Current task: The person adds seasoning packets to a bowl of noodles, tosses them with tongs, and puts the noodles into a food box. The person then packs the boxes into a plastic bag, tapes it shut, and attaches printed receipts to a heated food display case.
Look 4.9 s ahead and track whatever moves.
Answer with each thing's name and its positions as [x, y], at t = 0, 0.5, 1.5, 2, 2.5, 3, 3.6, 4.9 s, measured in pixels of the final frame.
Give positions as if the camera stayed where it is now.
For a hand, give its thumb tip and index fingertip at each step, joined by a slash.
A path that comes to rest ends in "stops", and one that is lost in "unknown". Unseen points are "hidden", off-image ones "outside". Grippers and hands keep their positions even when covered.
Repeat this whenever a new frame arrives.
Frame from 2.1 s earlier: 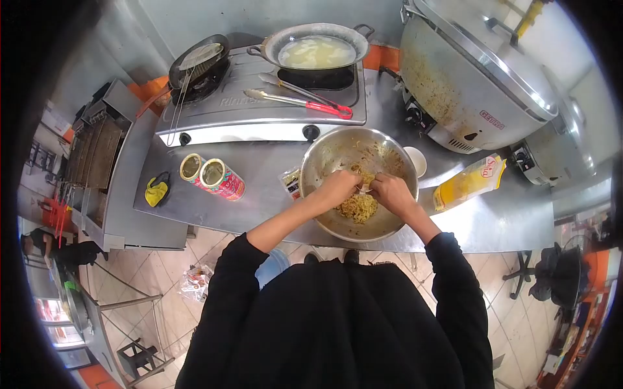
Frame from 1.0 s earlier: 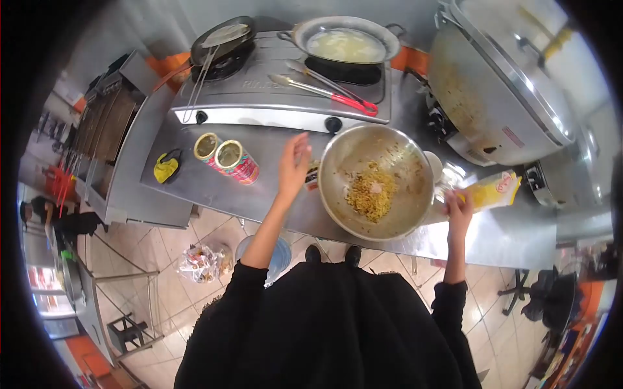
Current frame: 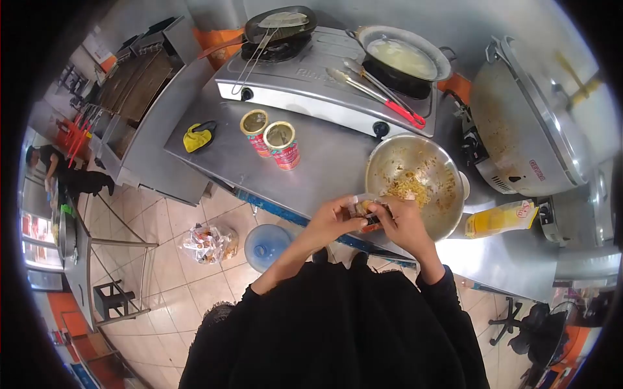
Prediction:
clear sachet of brown and orange sauces: [368, 211] [379, 219] [395, 229] [410, 223] [404, 230] [405, 231] [407, 236] [383, 230]
left hand: [367, 218]/[368, 210] [374, 218]/[379, 212] [393, 220]/[400, 225] [396, 223]/[398, 229] [401, 227]/[402, 223] [401, 231]/[400, 228] [402, 228]/[398, 226] [383, 238]/[384, 222]
right hand: [372, 209]/[375, 206] [381, 224]/[384, 222] [406, 223]/[398, 228] [417, 222]/[409, 226] [414, 238]/[414, 227] [410, 232]/[410, 228] [423, 239]/[425, 236] [399, 242]/[404, 241]

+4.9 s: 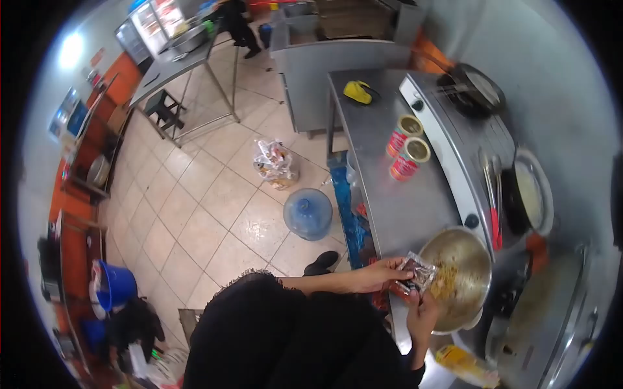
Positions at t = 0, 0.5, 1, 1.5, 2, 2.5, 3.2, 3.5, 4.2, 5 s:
clear sachet of brown and orange sauces: [416, 273] [384, 275] [248, 239] [186, 259] [180, 252] [138, 232] [97, 202] [90, 201] [78, 182] [65, 190]
left hand: [412, 276]/[422, 269] [381, 280]/[390, 269] [245, 248]/[253, 235] [182, 259]/[185, 253] [175, 250]/[177, 247] [135, 231]/[139, 230] [96, 202]/[98, 202] [90, 202]/[91, 203] [77, 182]/[78, 183] [65, 191]/[65, 192]
right hand: [414, 293]/[415, 297] [381, 292]/[385, 297] [253, 242]/[261, 245] [184, 255]/[191, 252] [171, 246]/[178, 243] [129, 227]/[135, 224] [94, 198]/[98, 196] [89, 197]/[93, 195] [78, 175]/[81, 176] [77, 170]/[77, 167]

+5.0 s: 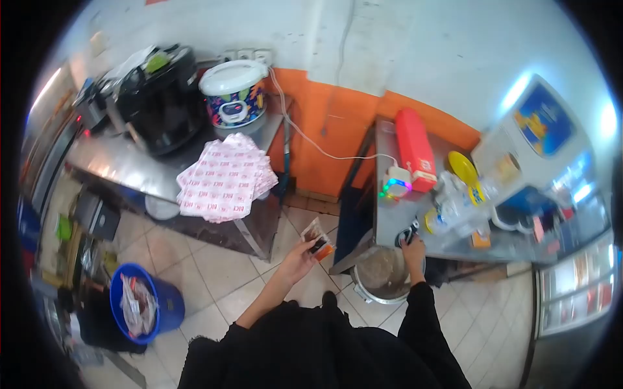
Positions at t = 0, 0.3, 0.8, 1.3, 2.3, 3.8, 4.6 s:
clear sachet of brown and orange sauces: [317, 240] [299, 248] [259, 364] outside hidden hidden hidden
black-and-white handled scissors: [408, 233] [404, 239] [285, 298] outside hidden hidden hidden
left hand: [312, 242]/[315, 232] [294, 248]/[289, 236] [257, 369]/[248, 360] outside unknown
right hand: [404, 239]/[415, 234] [404, 246]/[407, 233] [297, 300]/[276, 286] [267, 347]/[260, 336] unknown

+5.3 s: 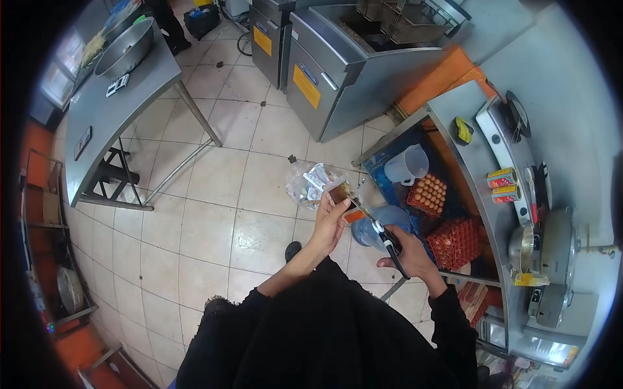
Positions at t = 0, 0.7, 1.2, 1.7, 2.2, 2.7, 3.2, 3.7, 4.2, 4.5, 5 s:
clear sachet of brown and orange sauces: [346, 201] [345, 203] [347, 205] [352, 210] [355, 212] [356, 213] [359, 216] [353, 214] [351, 212] stops
black-and-white handled scissors: [384, 236] [381, 235] [384, 235] [386, 235] [387, 235] [386, 232] [387, 229] [381, 225] [377, 219] [377, 214] [375, 210]
left hand: [348, 201]/[340, 183] [346, 201]/[341, 185] [348, 205]/[342, 187] [354, 209]/[348, 191] [359, 211]/[356, 193] [360, 211]/[355, 194] [363, 214]/[361, 196] [358, 212]/[353, 195] [354, 209]/[350, 194] stops
right hand: [375, 267]/[387, 229] [372, 265]/[385, 225] [375, 264]/[385, 228] [379, 267]/[388, 229] [379, 265]/[390, 228] [377, 262]/[388, 226] [378, 261]/[389, 224] [374, 255]/[384, 220] [372, 248]/[379, 218] [372, 244]/[379, 214] [372, 239]/[377, 210]

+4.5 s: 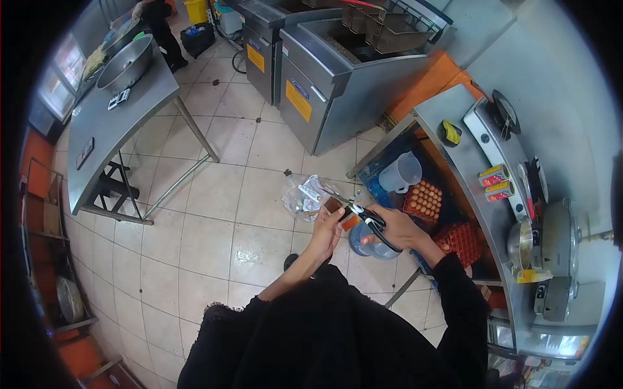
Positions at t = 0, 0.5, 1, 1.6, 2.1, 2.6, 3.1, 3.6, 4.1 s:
clear sachet of brown and orange sauces: [340, 213] [339, 211] [339, 210] [341, 212] [341, 209] [335, 200] [326, 189] [326, 195] [337, 204]
black-and-white handled scissors: [365, 215] [363, 211] [362, 209] [362, 210] [359, 205] [350, 191] [339, 180] [335, 179] [385, 206]
left hand: [342, 210]/[338, 198] [341, 207]/[337, 197] [340, 208]/[336, 197] [343, 211]/[340, 203] [340, 206]/[338, 199] [336, 199]/[334, 188] [328, 188]/[324, 179] [328, 194]/[325, 186] [336, 202]/[334, 192]
right hand: [361, 243]/[368, 215] [361, 237]/[366, 211] [359, 236]/[366, 208] [360, 233]/[365, 211] [354, 221]/[358, 204] [346, 205]/[351, 196] [337, 187]/[343, 186] [331, 182]/[336, 186] [379, 206]/[383, 210]

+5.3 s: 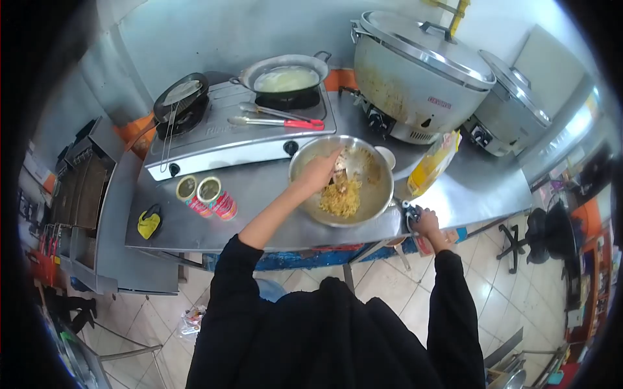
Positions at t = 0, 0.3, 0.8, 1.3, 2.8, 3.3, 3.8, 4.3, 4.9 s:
silver foil seasoning packet: [393, 204] [393, 204] [393, 204] [393, 204] [393, 204] [393, 204] [393, 204] [388, 196] [296, 235]
clear sachet of brown and orange sauces: [340, 173] [347, 172] [348, 163] hidden [351, 174] [350, 175] [351, 177] [325, 175] [308, 229]
left hand: [331, 170]/[339, 143] [341, 171]/[351, 150] [339, 165]/[338, 162] [355, 167]/[354, 164] [348, 174]/[346, 168] [350, 173]/[347, 167] [354, 173]/[350, 168] [314, 176]/[301, 172] [304, 249]/[300, 240]
right hand: [412, 223]/[417, 207] [377, 174]/[375, 162] [361, 172]/[359, 168] [361, 167]/[361, 165] [350, 181]/[350, 178] [353, 182]/[351, 181] [355, 184]/[352, 179] [388, 202]/[386, 195] [318, 247]/[306, 242]

